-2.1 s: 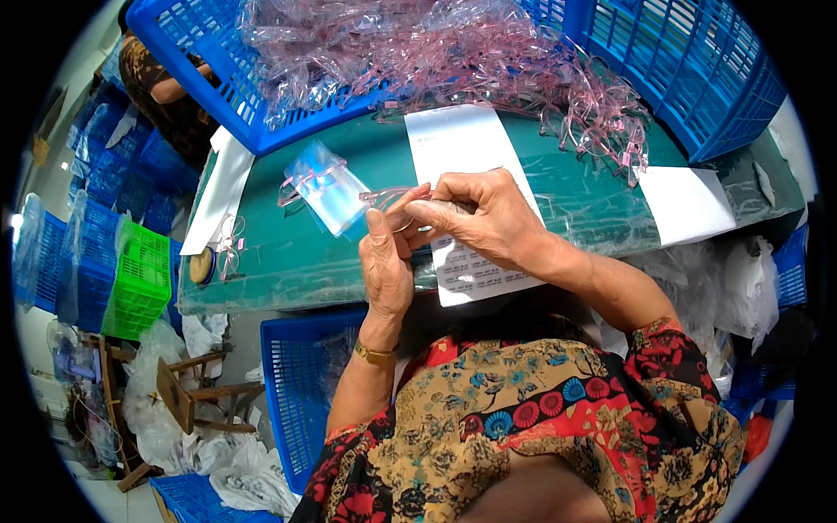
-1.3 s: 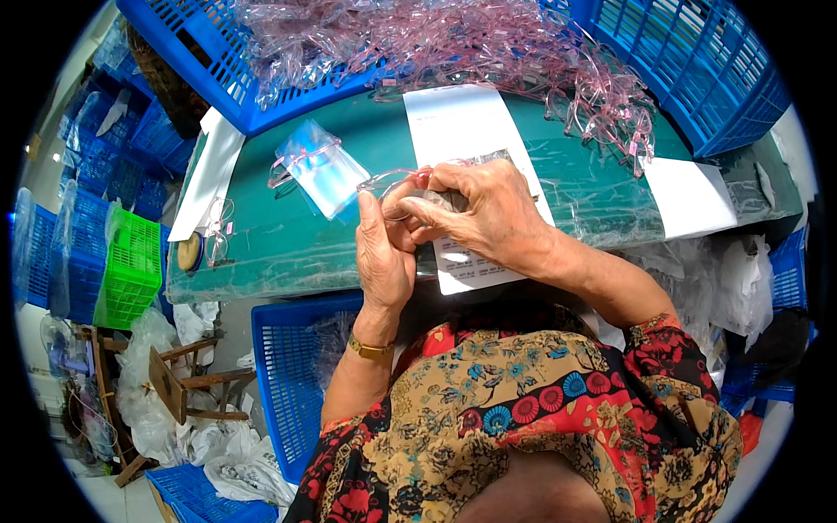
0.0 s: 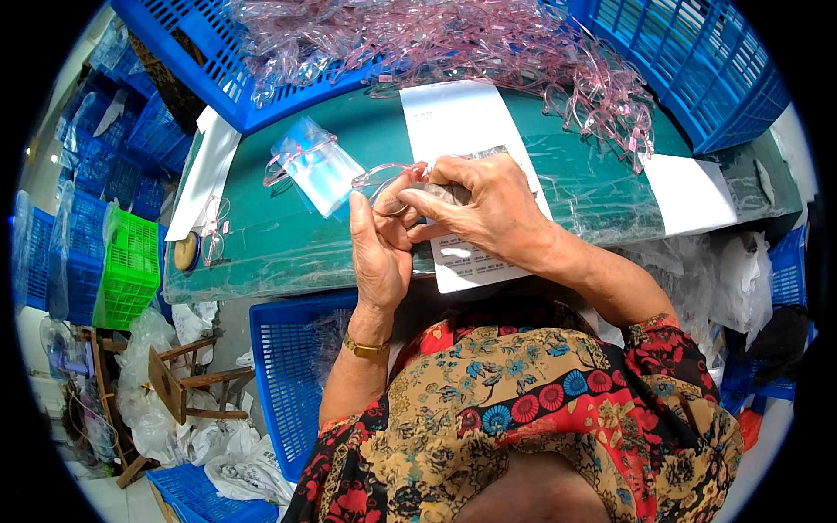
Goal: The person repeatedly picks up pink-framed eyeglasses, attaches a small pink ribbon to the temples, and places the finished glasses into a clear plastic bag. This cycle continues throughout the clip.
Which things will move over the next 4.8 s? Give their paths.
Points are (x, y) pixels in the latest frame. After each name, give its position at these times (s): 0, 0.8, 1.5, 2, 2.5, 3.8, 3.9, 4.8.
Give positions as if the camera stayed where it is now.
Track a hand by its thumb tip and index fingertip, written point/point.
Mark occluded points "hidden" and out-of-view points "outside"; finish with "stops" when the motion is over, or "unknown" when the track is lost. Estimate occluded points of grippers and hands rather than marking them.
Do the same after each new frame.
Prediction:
pink-framed eyeglasses: (411, 174) (411, 174) (413, 174) (416, 180) (415, 184) (438, 177) (439, 178) (480, 213)
clear plastic bag: hidden hidden hidden hidden hidden (316, 174) (318, 174) (379, 166)
small metal hand tool: (447, 194) (445, 193) (444, 195) (491, 148) (486, 167) (511, 163) (513, 164) (563, 241)
left hand: (345, 195)/(415, 170) (343, 196)/(419, 171) (373, 198)/(413, 173) (366, 194)/(413, 168) (390, 193)/(412, 174) (283, 189)/(297, 220) (284, 191)/(300, 223) (395, 208)/(428, 208)
right hand: (412, 201)/(425, 182) (409, 204)/(422, 182) (408, 205)/(425, 182) (459, 158)/(476, 142) (455, 175)/(456, 179) (484, 169)/(496, 173) (485, 170)/(497, 175) (524, 239)/(531, 230)

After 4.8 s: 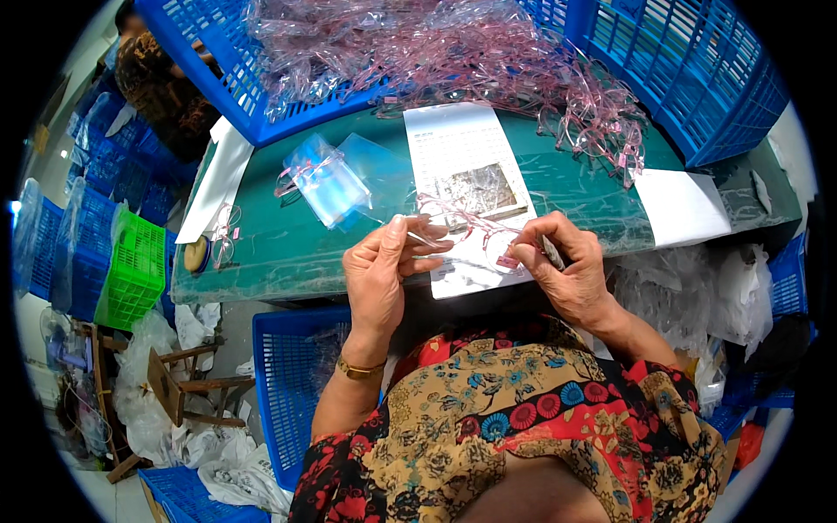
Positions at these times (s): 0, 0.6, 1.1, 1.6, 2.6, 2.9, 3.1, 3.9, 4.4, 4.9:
pink-framed eyeglasses: (473, 225) (464, 226) (449, 226) (452, 239) (421, 269) (411, 275) (390, 285) hidden hidden hidden
clear plastic bag: (382, 180) (378, 164) (389, 169) (401, 190) (429, 274) (420, 281) (399, 288) hidden hidden hidden
small metal hand tool: (552, 251) (544, 250) (522, 266) (534, 269) (484, 276) (473, 289) (476, 291) (505, 168) (513, 119) (513, 126)
left hand: (395, 219)/(426, 221) (395, 211)/(430, 197) (410, 186)/(436, 179) (430, 206)/(457, 202) (345, 198)/(368, 205) (329, 200)/(351, 221) (310, 211)/(330, 217) (283, 221)/(275, 226) (402, 110)/(380, 82) (395, 104)/(376, 93)
right hand: (515, 249)/(521, 240) (506, 246)/(509, 205) (481, 274)/(486, 223) (492, 294)/(484, 215) (460, 280)/(428, 240) (450, 293)/(419, 256) (449, 302)/(422, 267) (470, 126)/(450, 143) (499, 118)/(482, 135) (495, 125)/(479, 141)

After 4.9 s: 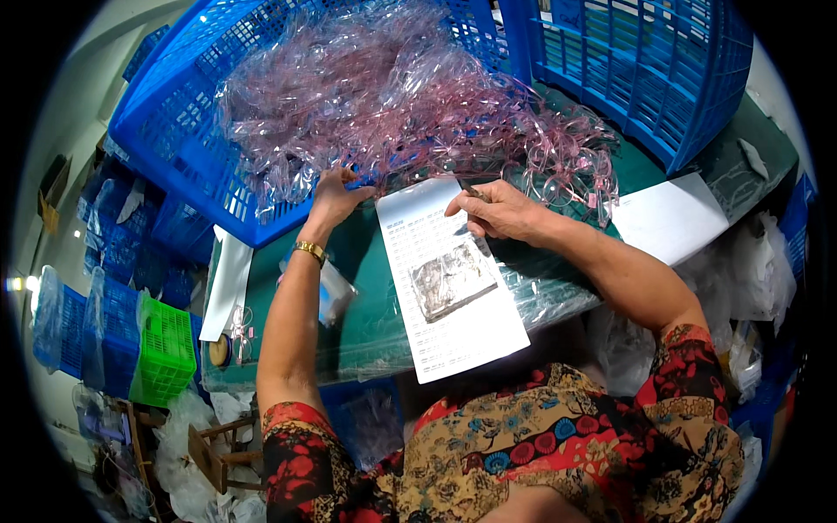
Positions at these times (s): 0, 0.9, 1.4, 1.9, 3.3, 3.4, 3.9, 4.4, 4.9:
pink-framed eyeglasses: (370, 183) (382, 300) (404, 306) (391, 313) stops
small metal hand tool: (476, 195) hidden hidden (415, 303) stops
left hand: (371, 188)/(352, 179) (342, 286)/(366, 314) (368, 302)/(399, 321) (368, 303)/(398, 310) (369, 303)/(400, 311) (369, 303)/(399, 311) (368, 302)/(399, 311) (369, 303)/(399, 311) (383, 322)/(399, 312)
right hand: (458, 201)/(448, 217) (417, 209)/(435, 203) (400, 217)/(424, 210) (390, 323)/(427, 305) (399, 318)/(427, 302) stops

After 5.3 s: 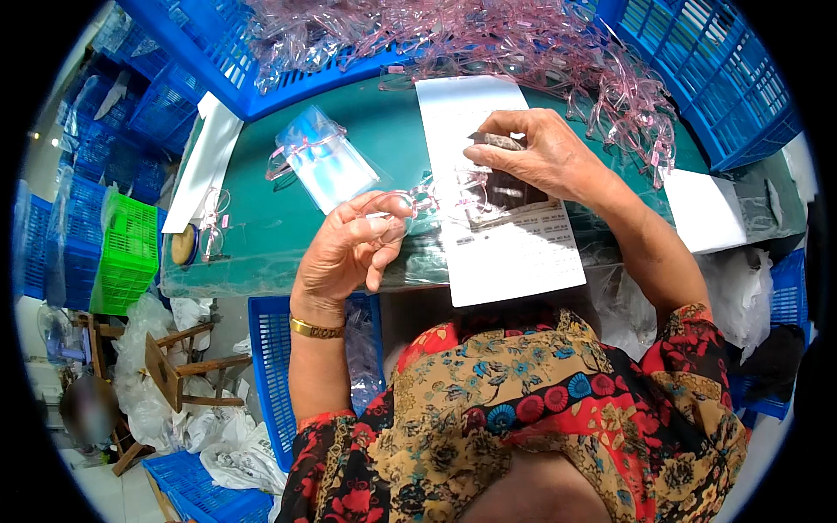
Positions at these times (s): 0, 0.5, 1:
pink-framed eyeglasses: (424, 200) (422, 195) (430, 136)
small metal hand tool: (498, 141) (487, 160) (501, 126)
left hand: (383, 215)/(405, 207) (405, 219)/(409, 196) (318, 169)/(294, 206)
right hand: (471, 154)/(484, 149) (461, 177)/(454, 187) (473, 139)/(470, 141)

